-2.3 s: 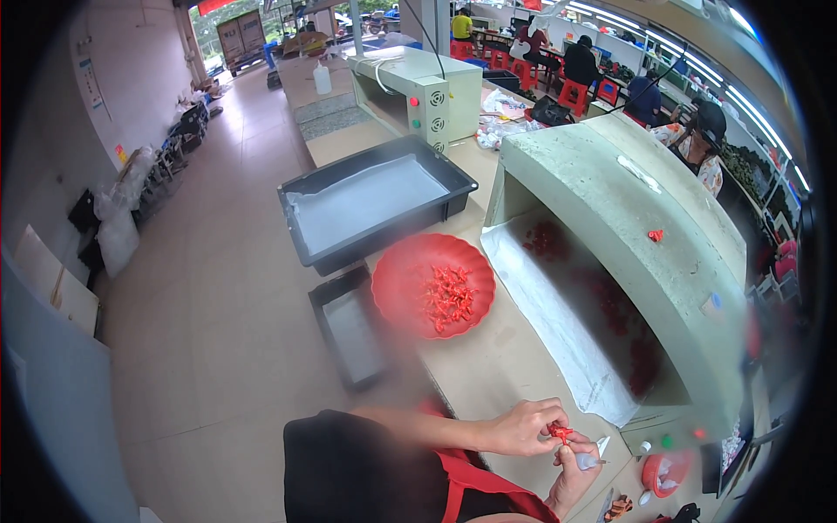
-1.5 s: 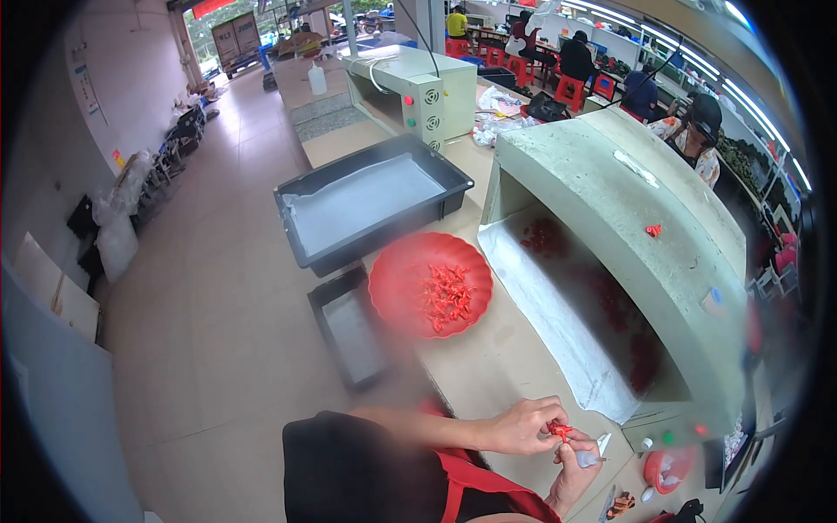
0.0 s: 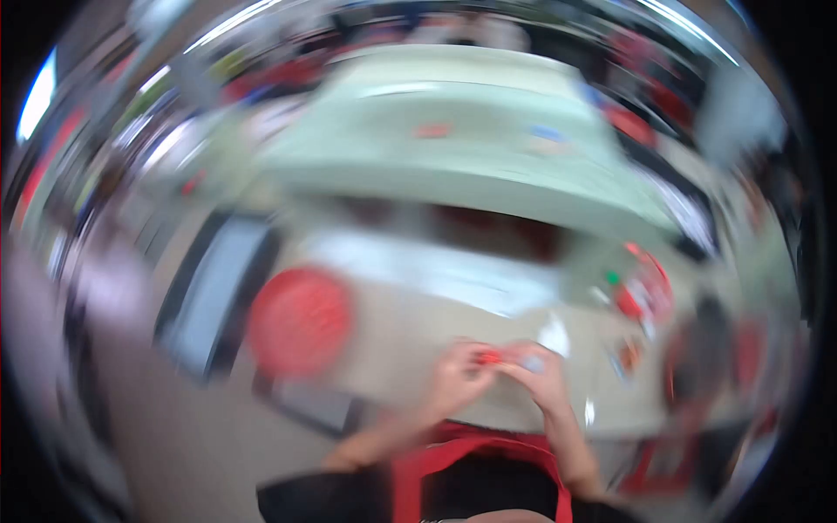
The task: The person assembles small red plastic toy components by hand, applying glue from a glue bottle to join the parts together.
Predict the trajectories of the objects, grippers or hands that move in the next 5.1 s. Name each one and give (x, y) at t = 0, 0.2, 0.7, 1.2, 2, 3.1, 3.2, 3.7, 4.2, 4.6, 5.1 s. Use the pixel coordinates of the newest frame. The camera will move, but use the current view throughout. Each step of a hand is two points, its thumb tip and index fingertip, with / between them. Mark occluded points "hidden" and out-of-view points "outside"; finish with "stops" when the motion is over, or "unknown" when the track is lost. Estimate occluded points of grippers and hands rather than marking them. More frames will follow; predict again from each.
small red plastic toy figure: (488, 357) (469, 335) hidden hidden hidden hidden hidden hidden hidden hidden hidden
small translucent glue bottle: (530, 362) (488, 328) (484, 323) hidden hidden hidden hidden hidden hidden hidden (467, 305)
left hand: (501, 368)/(497, 352) (472, 344)/(468, 332) (471, 335)/(465, 329) (461, 330)/(452, 326) (464, 326)/(452, 322) (452, 323)/(441, 313) (451, 322)/(440, 312) (457, 320)/(445, 311) (462, 325)/(448, 317) (485, 327)/(481, 311) (477, 328)/(463, 315)
right hand: (512, 366)/(514, 359) (472, 345)/(479, 335) (468, 337)/(472, 330) (460, 326)/(464, 321) (453, 324)/(462, 317) (451, 318)/(459, 317) (455, 318)/(461, 317) (458, 317)/(462, 315) (445, 314)/(450, 312) (454, 317)/(458, 315) (454, 317)/(459, 313)

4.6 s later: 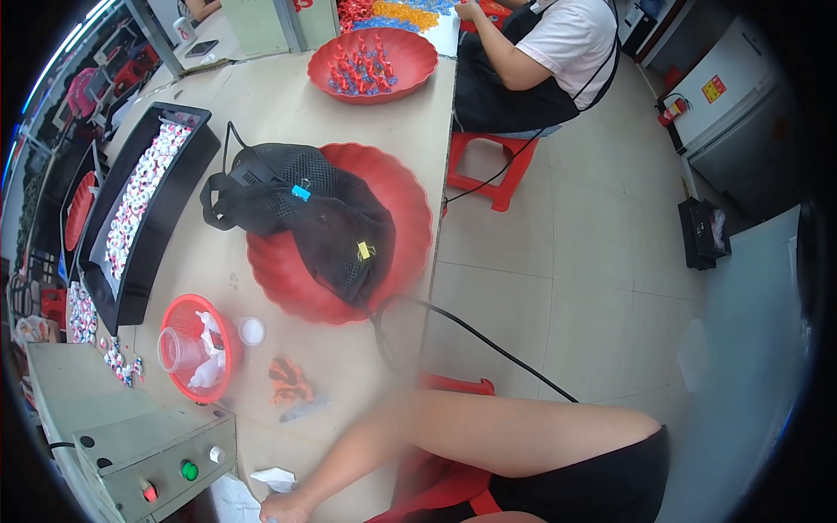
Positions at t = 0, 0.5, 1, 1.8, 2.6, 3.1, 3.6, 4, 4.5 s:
small red plastic toy figure: hidden hidden outside (291, 520) (292, 521) (295, 522) outside outside outside
small translucent glue bottle: hidden (271, 522) outside (279, 496) (280, 496) (282, 497) (277, 517) stops
left hand: outside outside outside (294, 521)/(289, 522) (295, 520)/outside (297, 522)/outside outside stops
right hand: outside outside outside (291, 513)/(287, 508) (292, 512)/(289, 509) (296, 514)/(292, 510) outside/(284, 521) stops

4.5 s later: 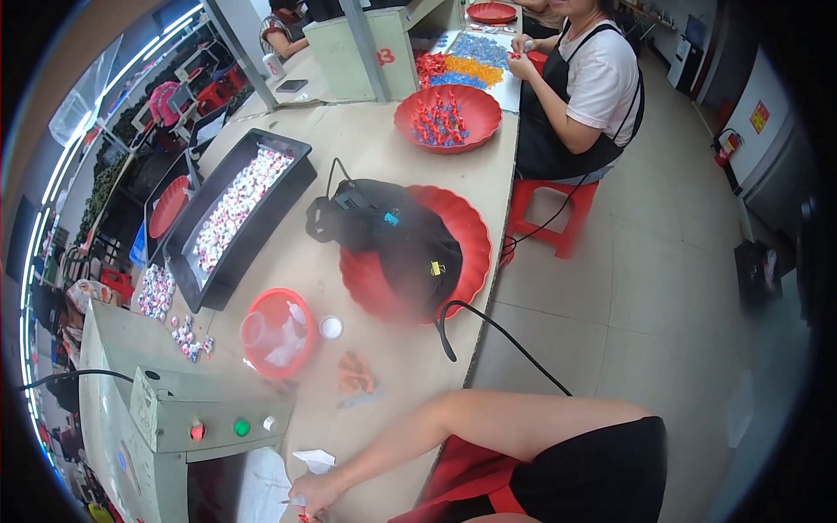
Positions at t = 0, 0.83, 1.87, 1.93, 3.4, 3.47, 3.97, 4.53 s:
small red plastic toy figure: (303, 518) (303, 520) (302, 518) (302, 518) (317, 508) stops
small translucent glue bottle: (298, 501) (298, 501) (297, 502) (297, 502) (314, 482) stops
left hand: (309, 518)/(306, 520) (307, 518)/(305, 519) (307, 518)/(304, 520) (307, 517)/(304, 520) (319, 509)/(312, 509) stops
right hand: (314, 518)/(309, 511) (314, 517)/(308, 511) (313, 517)/(306, 511) (312, 517)/(305, 511) (320, 501)/(317, 496) stops

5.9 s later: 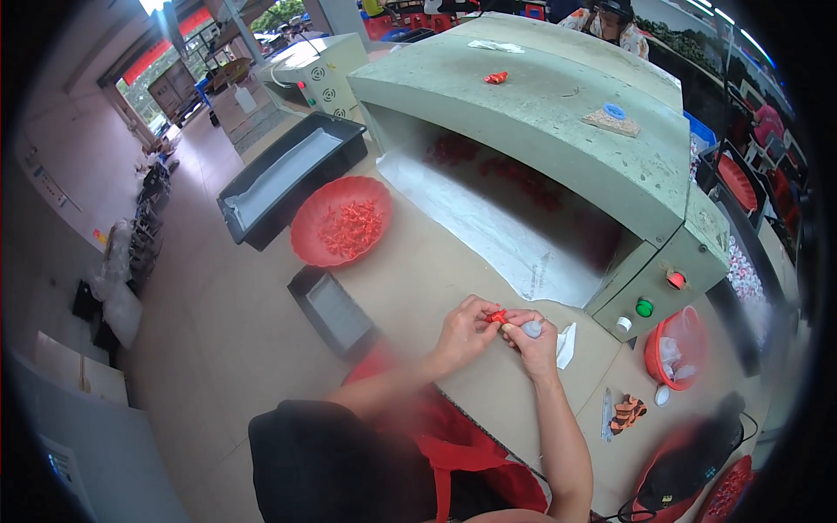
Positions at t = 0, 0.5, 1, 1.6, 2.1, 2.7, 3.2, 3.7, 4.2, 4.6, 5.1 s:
small red plastic toy figure: (497, 316) (496, 316) (492, 318) (478, 297) stops
small translucent glue bottle: (531, 328) (530, 328) (527, 329) (497, 298) (495, 289) (491, 288) (495, 292) stops
left hand: (496, 322)/(496, 309) (495, 321)/(495, 309) (492, 324)/(492, 311) (482, 305)/(480, 292) stops
right hand: (507, 325)/(512, 322) (506, 326)/(511, 323) (503, 327)/(508, 325) (482, 308)/(488, 301) (477, 298)/(484, 294) (475, 298)/(484, 293) (476, 303)/(487, 300) stops

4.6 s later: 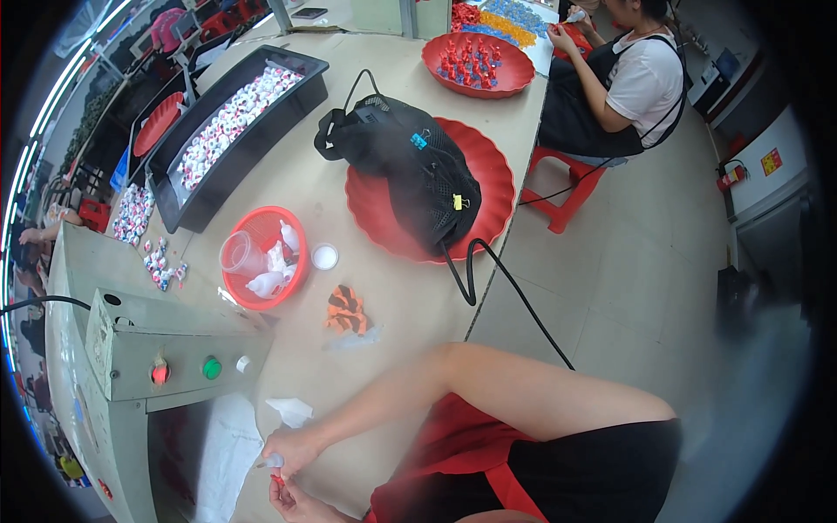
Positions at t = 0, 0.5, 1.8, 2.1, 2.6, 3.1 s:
small red plastic toy figure: (277, 481) (279, 482) (281, 479) (273, 456) (281, 456) (282, 455)
small translucent glue bottle: (273, 460) (275, 460) (279, 458) (287, 433) stops
left hand: (284, 479)/(276, 479) (285, 479)/(278, 479) (284, 480)/(274, 477) (282, 460)/(268, 457) stops
right hand: (287, 478)/(281, 469) (287, 477)/(282, 468) (287, 478)/(282, 470) (286, 458)/(283, 451) (293, 453)/(290, 450) (292, 450)/(287, 447)

